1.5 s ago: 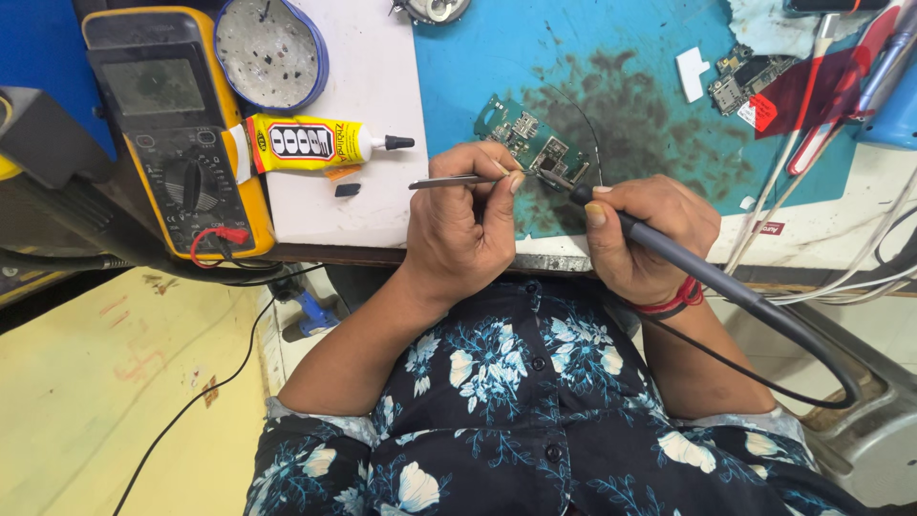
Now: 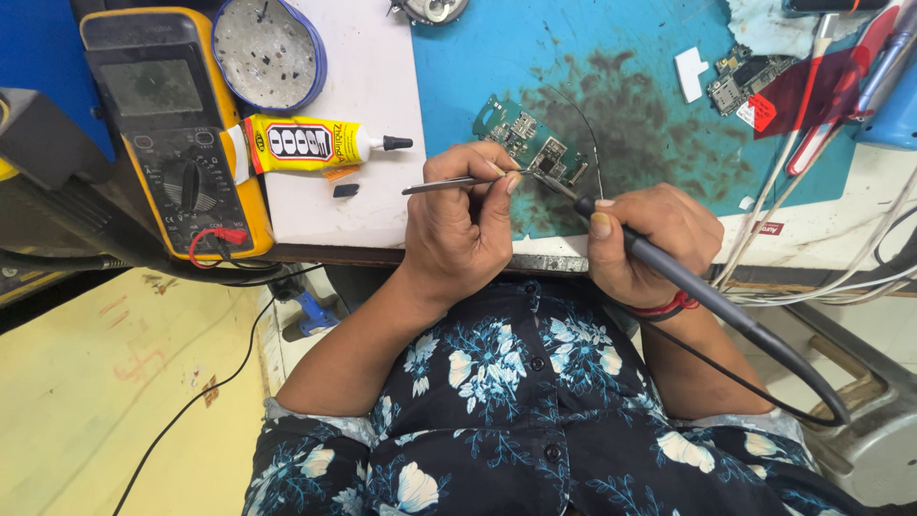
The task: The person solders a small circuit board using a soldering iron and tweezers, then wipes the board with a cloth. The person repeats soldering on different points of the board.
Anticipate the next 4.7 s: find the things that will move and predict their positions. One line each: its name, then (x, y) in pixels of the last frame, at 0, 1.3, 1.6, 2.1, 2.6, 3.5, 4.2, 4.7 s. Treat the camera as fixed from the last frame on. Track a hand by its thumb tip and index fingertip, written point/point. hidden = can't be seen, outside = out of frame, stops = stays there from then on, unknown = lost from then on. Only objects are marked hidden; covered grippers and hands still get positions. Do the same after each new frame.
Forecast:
grey soldering iron: (668, 267) (697, 313) (696, 314) (694, 315) (697, 312) (692, 303) (704, 301) (718, 290)
metal tweezers: (461, 182) (466, 219) (466, 220) (467, 221) (465, 220) (456, 215) (468, 221) (466, 221)
left hand: (510, 171)/(485, 161) (521, 208)/(493, 200) (519, 210)/(491, 202) (519, 211)/(492, 204) (518, 210)/(491, 202) (512, 206)/(483, 198) (521, 212)/(495, 205) (518, 211)/(495, 203)
right hand: (598, 203)/(614, 205) (610, 240)/(628, 247) (609, 241)/(626, 246) (611, 244)/(628, 249) (608, 240)/(629, 246) (598, 249)/(621, 233) (614, 238)/(633, 242) (628, 233)/(641, 238)

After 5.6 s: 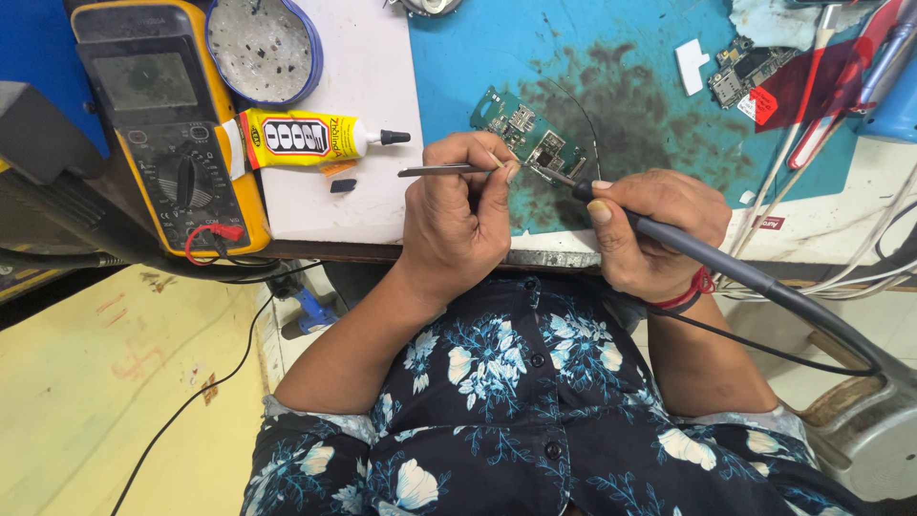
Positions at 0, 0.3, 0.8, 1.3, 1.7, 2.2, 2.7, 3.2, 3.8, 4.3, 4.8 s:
grey soldering iron: (681, 242) (691, 235) (673, 246) (662, 258) (646, 256) (669, 257) (664, 256) (681, 259) (661, 259) stops
right hand: (592, 193)/(609, 192) (622, 186)/(627, 185) (597, 194)/(610, 196) (582, 219)/(600, 207) (578, 211)/(592, 199) (593, 209)/(607, 202) (589, 212)/(603, 205) (609, 211)/(619, 198) (586, 201)/(597, 198) (595, 207)/(606, 207) (592, 209)/(606, 206)

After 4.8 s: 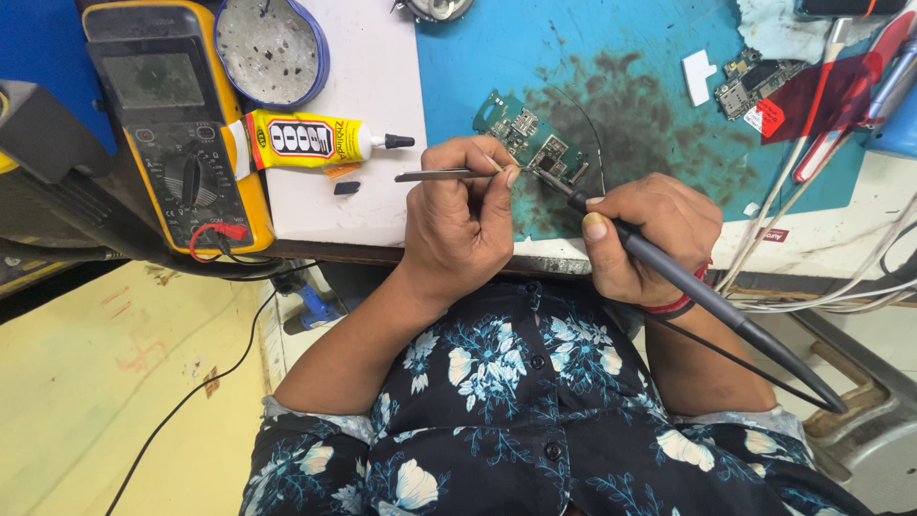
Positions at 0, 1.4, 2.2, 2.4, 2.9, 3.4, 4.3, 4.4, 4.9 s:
grey soldering iron: (662, 264) (679, 252) (674, 250) (676, 250) (676, 250) (676, 250) (676, 248) (676, 248) (683, 255)
right hand: (590, 208)/(605, 206) (604, 198)/(619, 201) (597, 199)/(613, 202) (601, 194)/(616, 199) (599, 196)/(615, 202) (599, 194)/(614, 200) (600, 194)/(615, 199) (600, 194)/(612, 200) (594, 209)/(622, 182)

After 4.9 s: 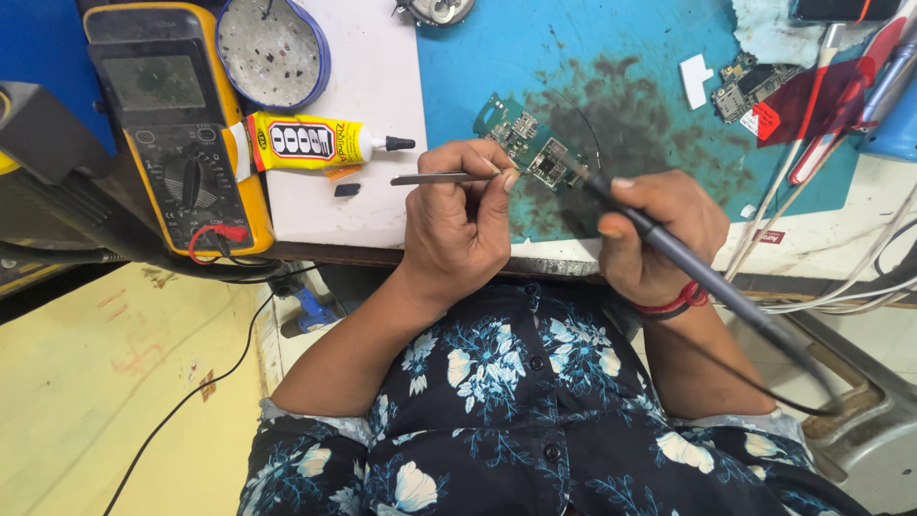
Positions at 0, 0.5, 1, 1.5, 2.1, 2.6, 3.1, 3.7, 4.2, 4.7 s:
right hand: (595, 212)/(623, 185) (587, 208)/(609, 200) (584, 209)/(608, 199) (584, 208)/(608, 201) (591, 207)/(611, 202) (590, 207)/(607, 203) (603, 204)/(622, 198) (596, 205)/(611, 203) (593, 207)/(608, 203) (606, 211)/(619, 204)

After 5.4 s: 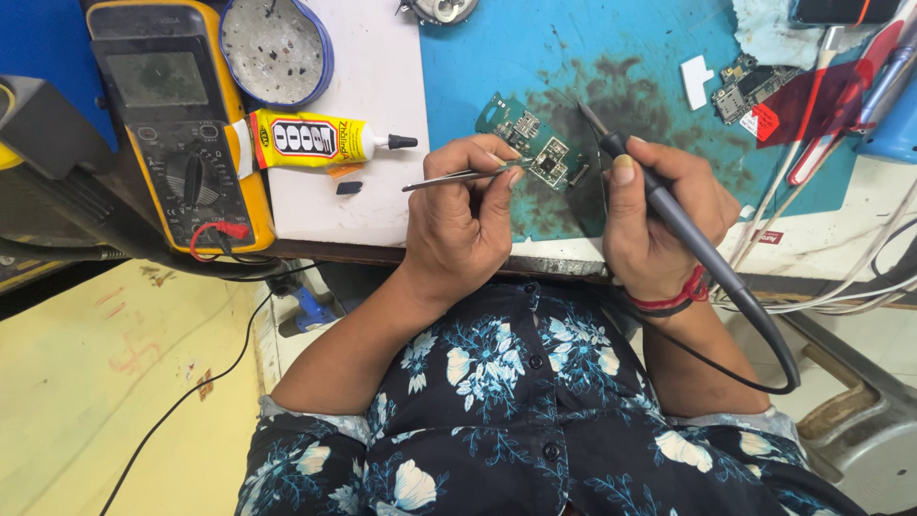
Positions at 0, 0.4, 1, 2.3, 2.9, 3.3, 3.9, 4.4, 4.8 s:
grey soldering iron: (672, 215) (628, 235) (692, 248) (674, 255) stops
right hand: (621, 153)/(639, 142) (598, 194)/(590, 171) (605, 199)/(621, 187) (588, 202)/(607, 195) (588, 197)/(608, 195) (588, 201)/(608, 198) (599, 202)/(613, 200) (594, 197)/(609, 195) (590, 198)/(604, 196)

